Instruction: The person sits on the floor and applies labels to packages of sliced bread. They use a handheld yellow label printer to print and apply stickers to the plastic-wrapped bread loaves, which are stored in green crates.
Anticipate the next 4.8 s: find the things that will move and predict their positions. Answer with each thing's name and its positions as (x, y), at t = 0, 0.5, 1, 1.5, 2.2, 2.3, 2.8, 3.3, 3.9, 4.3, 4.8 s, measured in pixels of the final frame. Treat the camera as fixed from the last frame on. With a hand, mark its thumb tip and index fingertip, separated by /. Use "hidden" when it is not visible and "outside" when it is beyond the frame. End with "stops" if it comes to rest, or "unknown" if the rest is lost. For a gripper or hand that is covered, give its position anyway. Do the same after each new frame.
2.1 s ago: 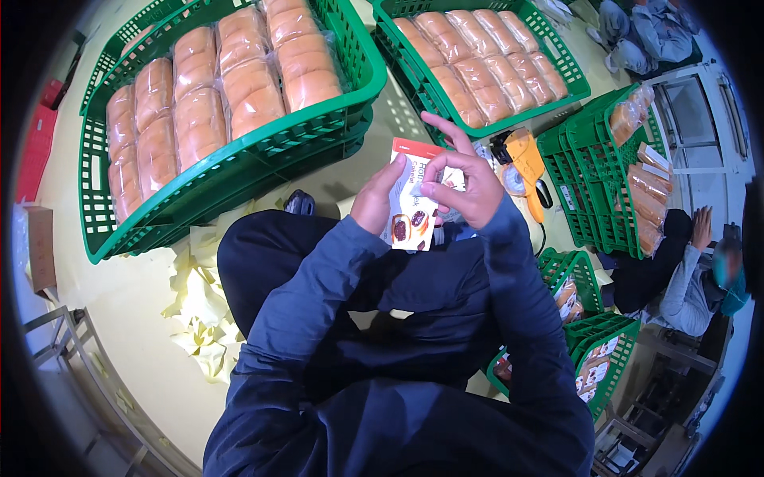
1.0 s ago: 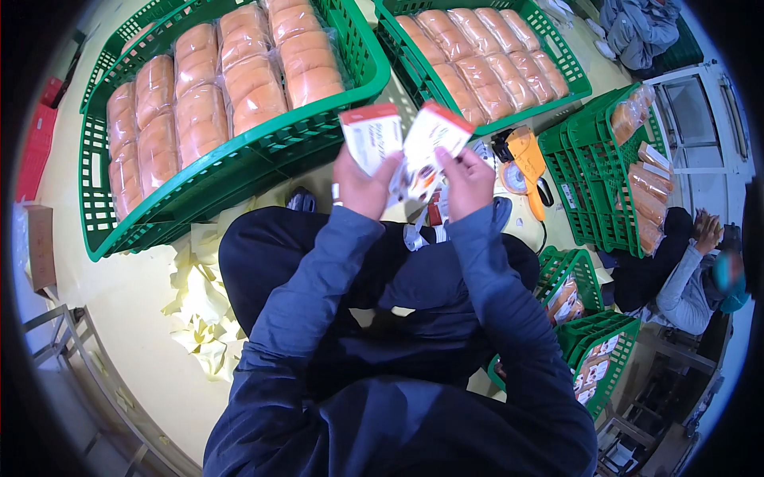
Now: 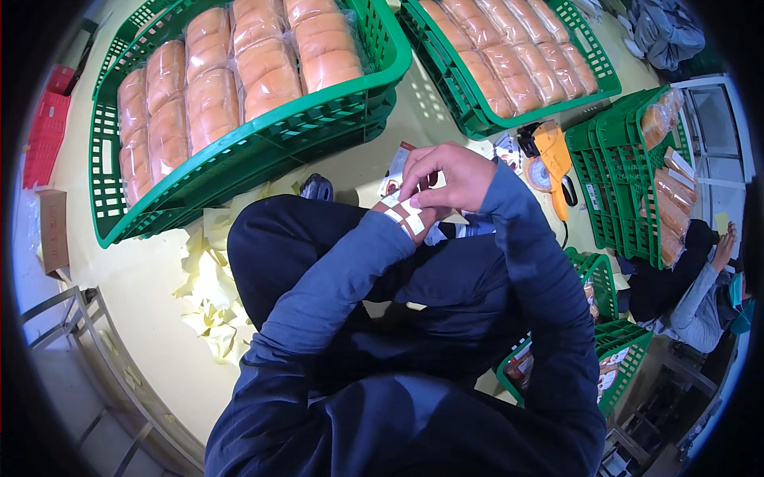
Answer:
stack of red and white bread labels: (414, 165) (422, 167) (420, 172) (395, 138) (428, 130) (457, 143) (466, 120) (458, 224) (418, 172) (417, 177) (415, 170)
left hand: (441, 213)/(446, 198) (405, 130)/(439, 138) (395, 127)/(436, 142) (408, 144)/(401, 128) (418, 152)/(426, 125) (434, 159)/(443, 142) (477, 151)/(471, 134) (430, 220)/(453, 203) (406, 133)/(435, 144) (387, 123)/(435, 134) (395, 131)/(432, 141)
right hand: (415, 203)/(404, 194) (453, 151)/(457, 146) (419, 164)/(421, 134) (424, 150)/(432, 139) (411, 191)/(415, 176) (347, 265)/(351, 254) (360, 307)/(357, 306) (425, 185)/(415, 177) (451, 147)/(456, 144) (418, 169)/(425, 163) (414, 153)/(441, 100)

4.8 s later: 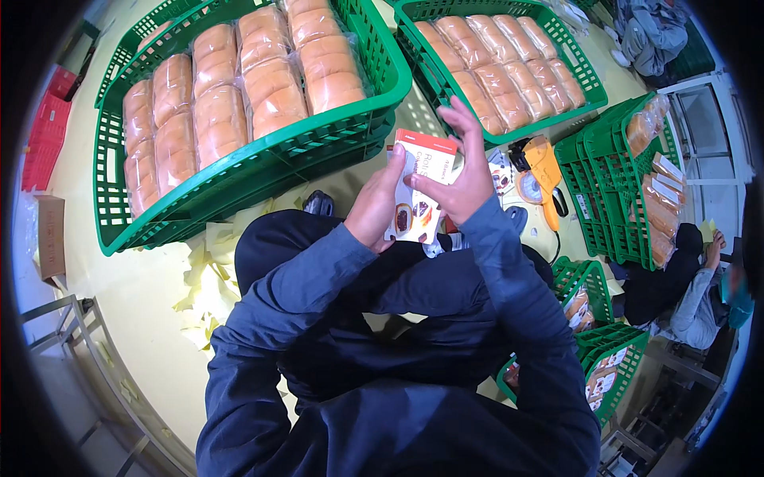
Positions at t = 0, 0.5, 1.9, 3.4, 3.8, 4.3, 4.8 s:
stack of red and white bread labels: (418, 186) (367, 141) hidden (381, 154) (360, 137) (400, 166) (432, 191)
left hand: (401, 150)/(433, 160) (394, 146)/(386, 132) (424, 237)/(445, 228) (411, 166)/(407, 149) (368, 139)/(368, 115) (422, 225)/(431, 217) (431, 202)/(435, 191)
right hand: (417, 170)/(443, 122) (434, 158)/(443, 147) (399, 215)/(397, 212) (422, 169)/(430, 159) (444, 160)/(453, 148) (407, 224)/(399, 219) (451, 193)/(453, 188)

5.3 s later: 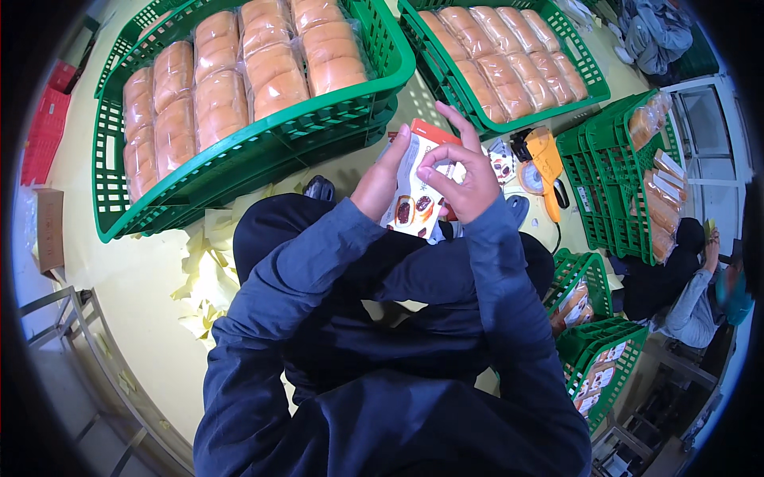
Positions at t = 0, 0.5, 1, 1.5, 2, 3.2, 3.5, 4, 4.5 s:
stack of red and white bread labels: (420, 179) (419, 167) (384, 133) (373, 122) hidden (406, 157) (397, 140) (404, 135) hidden
single red and white bread label: hidden hidden (427, 154) (442, 166) hidden hidden hidden hidden hidden
left hand: (402, 125)/(439, 143) (422, 152)/(432, 148) (412, 143)/(408, 127) (374, 127)/(375, 110) (424, 208)/(432, 184) (407, 143)/(420, 141) (416, 152)/(412, 131) (397, 148)/(410, 134) (429, 213)/(432, 204)
right hand: (422, 176)/(428, 170) (436, 148)/(457, 128) (443, 145)/(444, 137) (462, 134)/(466, 125) (399, 217)/(392, 209) (423, 156)/(449, 127) (434, 152)/(441, 138) (469, 131)/(478, 119) (402, 213)/(398, 205)

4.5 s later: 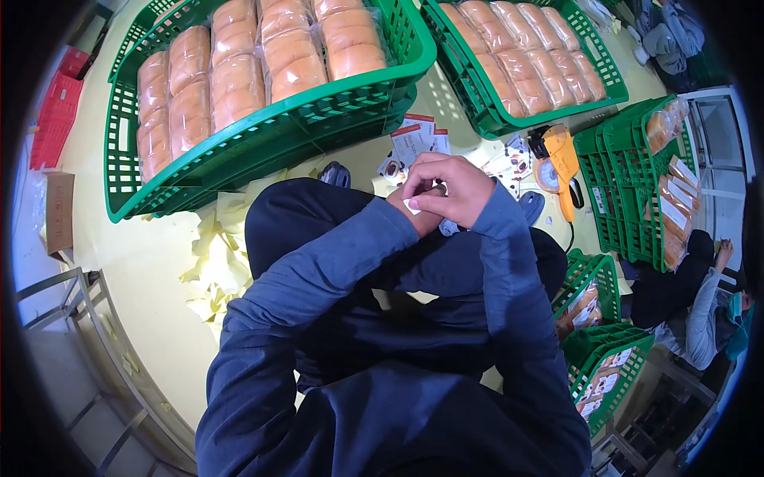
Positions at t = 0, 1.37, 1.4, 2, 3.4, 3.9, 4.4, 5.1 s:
stack of red and white bread labels: hidden (409, 124) (407, 124) (373, 95) (416, 88) (513, 134) (445, 93) (424, 102)
yellow handheld label printer: (557, 162) (557, 162) (557, 162) (557, 162) (564, 168) (622, 185) (519, 152) (486, 149)
single red and white bread label: hidden (439, 144) (438, 144) (428, 160) hidden hidden hidden hidden
left hand: (443, 205)/(447, 195) (428, 139)/(428, 129) (427, 138)/(427, 128) (382, 100)/(388, 77) (445, 111)/(439, 76) (548, 190)/(524, 94) (499, 118)/(470, 90) (475, 124)/(439, 99)
right hand: (417, 202)/(413, 194) (442, 148)/(452, 143) (441, 149)/(451, 143) (437, 166)/(443, 160) (548, 200)/(561, 194) (553, 200)/(566, 186) (466, 233)/(491, 208) (403, 219)/(416, 210)

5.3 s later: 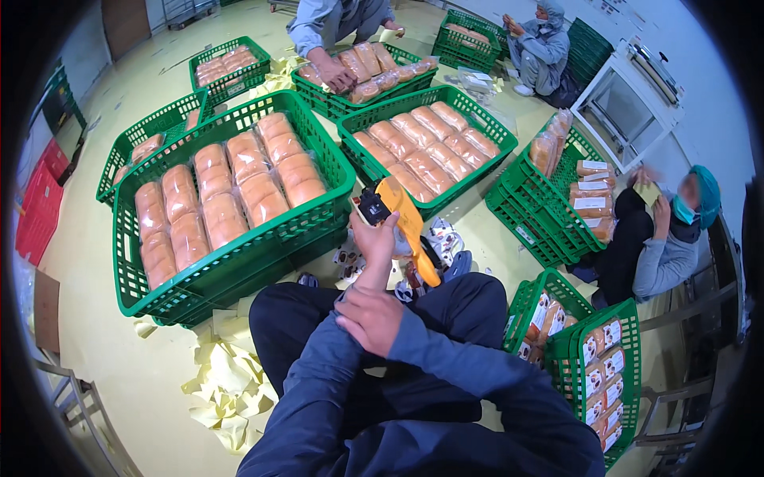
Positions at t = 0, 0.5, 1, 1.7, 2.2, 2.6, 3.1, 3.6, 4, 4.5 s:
stack of red and white bread labels: (357, 210) (359, 182) (385, 184) (395, 176) (395, 190) (394, 197) (397, 201) (403, 196) (401, 189) (398, 184)
yellow handheld label printer: (396, 218) (397, 180) (424, 198) (393, 283) (412, 283) (414, 281) (457, 259) (452, 250) (438, 255) (403, 273)
left hand: (398, 215)/(369, 207) (405, 183)/(380, 168) (412, 199)/(381, 164) (382, 197)/(384, 172) (386, 201)/(388, 178) (388, 205)/(391, 184) (389, 206)/(391, 189) (392, 212)/(395, 185) (394, 215)/(388, 176) (390, 206)/(382, 174)
right hand: (349, 314)/(352, 308) (396, 343)/(398, 337) (423, 242)/(434, 225) (425, 333)/(427, 314) (434, 339)/(441, 322) (436, 335)/(442, 325) (458, 312)/(461, 304) (454, 311)/(456, 302) (445, 319)/(447, 306) (428, 330)/(434, 313)

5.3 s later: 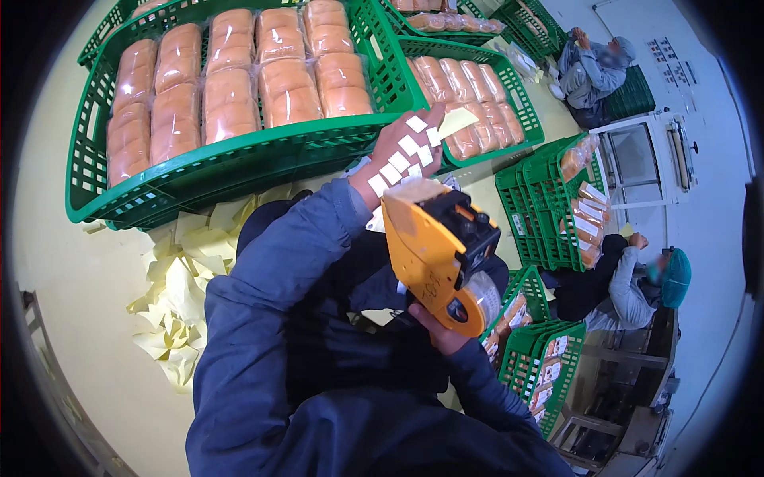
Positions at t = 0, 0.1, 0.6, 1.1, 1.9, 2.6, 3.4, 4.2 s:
stack of red and white bread labels: (454, 124) (453, 122) (451, 125) (456, 126) (426, 138) (424, 133) (427, 123) (416, 136)
yellow handheld label printer: (439, 255) (452, 266) (476, 260) (521, 239) (485, 256) (453, 269) (547, 200) (476, 242)
left hand: (435, 143)/(439, 114) (440, 141)/(442, 114) (450, 144)/(448, 118) (464, 146)/(457, 118) (443, 118)/(448, 138) (437, 122)/(436, 129) (444, 134)/(435, 118) (420, 146)/(412, 133)
right hand: (418, 310)/(426, 293) (424, 316)/(429, 304) (441, 301)/(443, 294) (475, 288)/(471, 284) (437, 305)/(441, 292) (420, 318)/(425, 302) (519, 235)/(519, 227) (491, 237)/(490, 237)

